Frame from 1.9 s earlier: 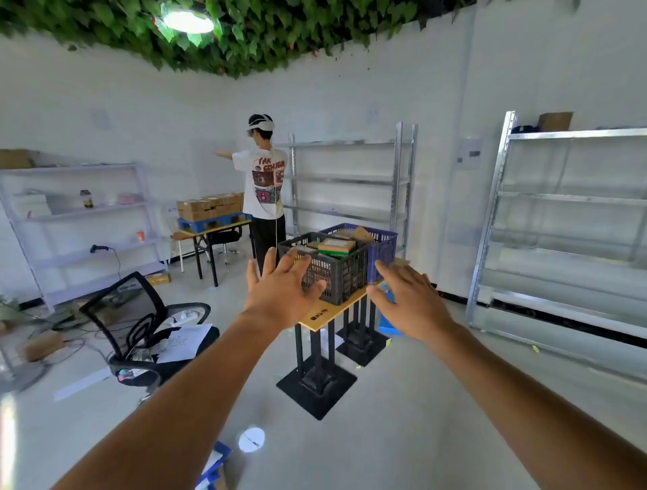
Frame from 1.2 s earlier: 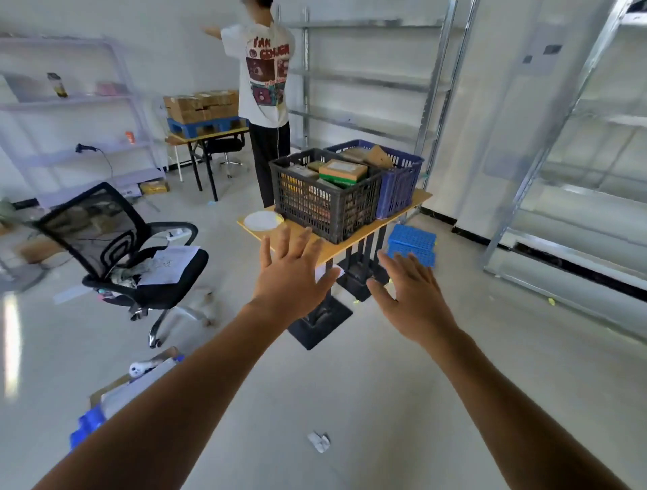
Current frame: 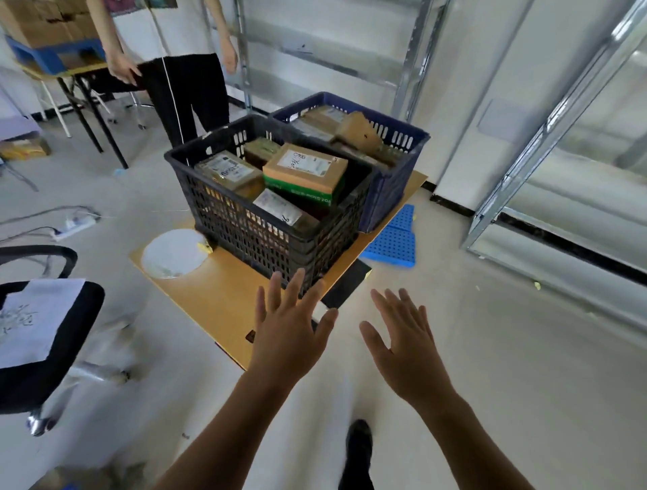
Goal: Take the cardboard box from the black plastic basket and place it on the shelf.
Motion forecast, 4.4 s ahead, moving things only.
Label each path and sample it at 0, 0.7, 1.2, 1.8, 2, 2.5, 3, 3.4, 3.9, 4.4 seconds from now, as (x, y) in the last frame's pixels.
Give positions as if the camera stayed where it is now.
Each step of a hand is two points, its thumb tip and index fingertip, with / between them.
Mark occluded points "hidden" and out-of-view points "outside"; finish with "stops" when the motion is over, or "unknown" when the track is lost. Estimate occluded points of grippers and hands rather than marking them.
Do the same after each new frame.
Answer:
cardboard box with green tape: (305, 173) (305, 173) (304, 170) (305, 168) (304, 154) (327, 155) (365, 168) (363, 140) (390, 163) (399, 144)
left hand: (336, 310)/(322, 278) (339, 196)/(311, 182) (319, 173)/(273, 175) (319, 153)/(280, 164) (325, 146)/(279, 151) (352, 159)/(292, 157) (374, 162)/(312, 166) (367, 141)/(336, 158) (391, 150)/(355, 136) (419, 148)/(379, 129)
right hand: (367, 321)/(373, 289) (373, 197)/(363, 182) (341, 163)/(335, 150) (334, 160)/(324, 153) (339, 149)/(327, 139) (368, 159)/(354, 131) (413, 154)/(395, 139) (438, 133)/(406, 126) (431, 138)/(409, 122) (423, 132)/(411, 114)

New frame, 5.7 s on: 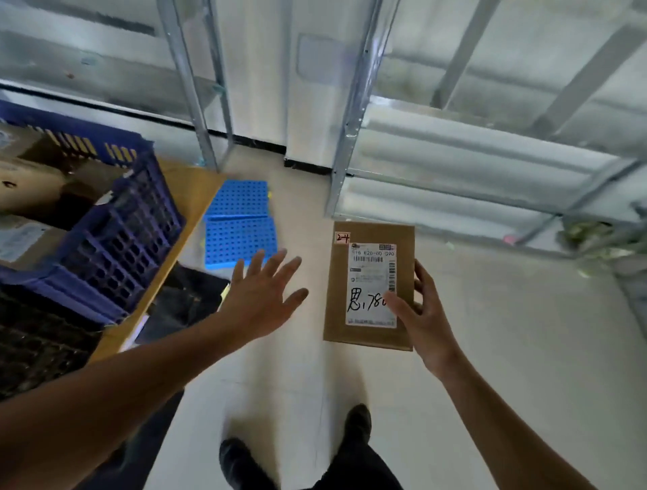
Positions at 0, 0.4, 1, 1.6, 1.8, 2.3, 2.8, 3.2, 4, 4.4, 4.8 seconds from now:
cardboard box with green tape: (370, 285) (565, 297) outside outside outside outside outside outside outside outside outside
left hand: (304, 288)/(298, 254) (496, 271)/(479, 237) outside/(629, 255) outside outside outside outside outside outside outside outside
right hand: (383, 292)/(408, 261) (604, 310)/(624, 282) outside outside outside outside outside outside outside outside outside

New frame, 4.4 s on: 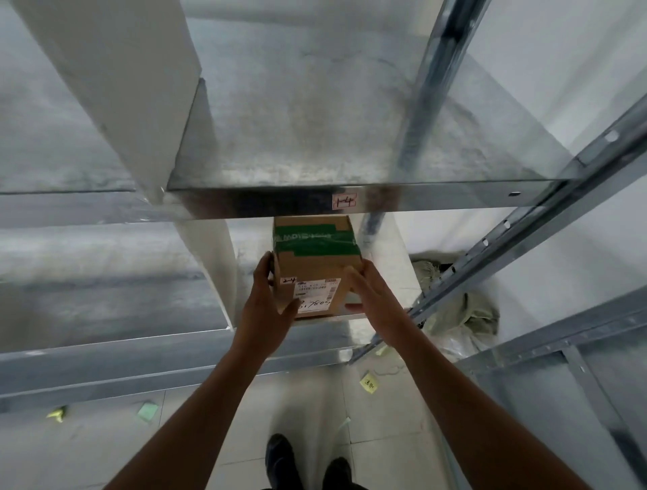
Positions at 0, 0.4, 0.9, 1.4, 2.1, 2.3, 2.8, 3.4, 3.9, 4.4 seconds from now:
cardboard box with green tape: (316, 266) (306, 272) (293, 269) (292, 277) hidden hidden hidden hidden hidden hidden
left hand: (299, 300)/(271, 255) (301, 268)/(278, 232) (303, 254)/(286, 230) (286, 398)/(250, 364) outside unknown
right hand: (341, 267)/(341, 261) (339, 267)/(328, 272) (325, 272)/(321, 257) (325, 370)/(315, 336) outside outside unknown

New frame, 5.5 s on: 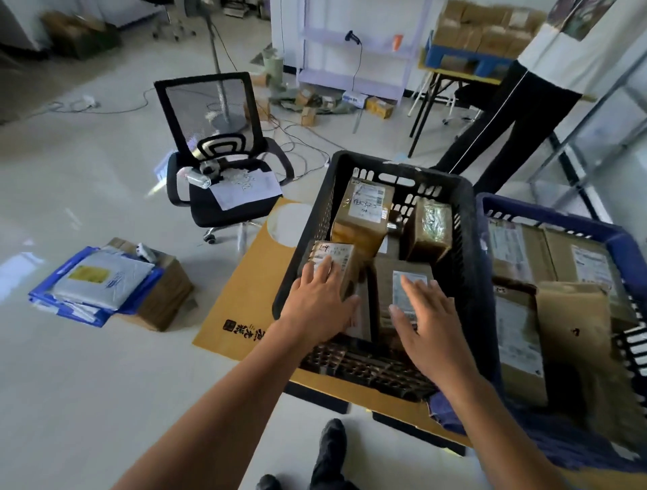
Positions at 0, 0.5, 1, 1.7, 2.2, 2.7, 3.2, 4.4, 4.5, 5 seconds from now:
narrow cardboard box marked 7786: (330, 271) (354, 289) (349, 291) (368, 268) (462, 378) hidden hidden hidden hidden hidden
left hand: (358, 293)/(338, 256) (362, 281)/(364, 263) (362, 287)/(338, 260) (357, 262)/(363, 218) (439, 355)/(469, 286) unknown
right hand: (396, 306)/(406, 272) (381, 301)/(386, 287) (373, 297)/(376, 279) (374, 284)/(404, 255) (471, 411)/(563, 392) unknown

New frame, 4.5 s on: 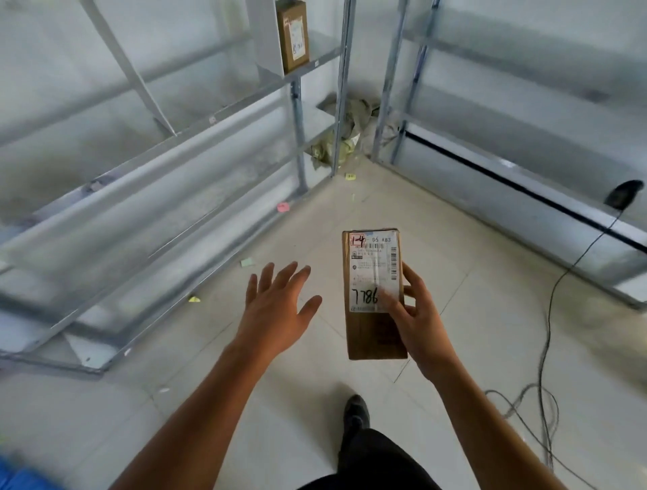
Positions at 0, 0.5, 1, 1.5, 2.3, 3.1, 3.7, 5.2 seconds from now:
narrow cardboard box marked 7786: (374, 293) (360, 134) (350, 36) outside outside outside outside hidden
left hand: (317, 296)/(305, 264) (323, 142)/(312, 126) (320, 29)/(313, 20) outside outside outside outside (363, 293)/(359, 335)
right hand: (383, 291)/(398, 263) (367, 134)/(380, 120) (356, 38)/(371, 24) outside outside outside outside (314, 271)/(286, 299)

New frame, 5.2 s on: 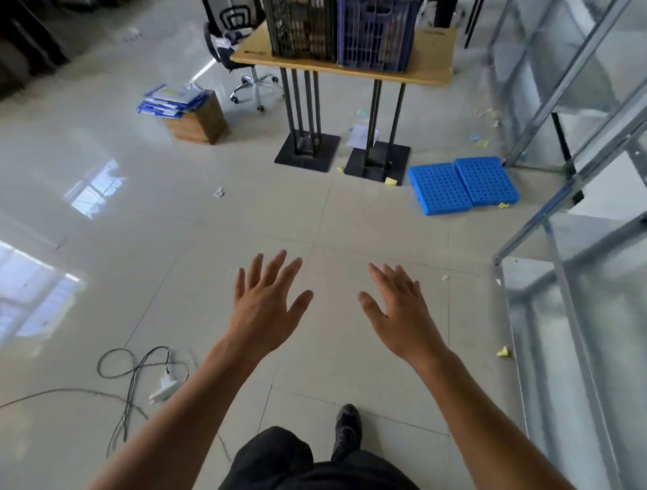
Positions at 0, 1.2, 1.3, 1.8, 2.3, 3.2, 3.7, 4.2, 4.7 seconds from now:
left hand: (307, 289)/(296, 255) (263, 86)/(257, 78) (269, 70)/(263, 64) (254, 9)/(251, 10) outside outside outside outside outside
right hand: (364, 291)/(372, 262) (293, 88)/(301, 82) (295, 70)/(303, 68) (287, 24)/(293, 20) outside outside outside outside outside

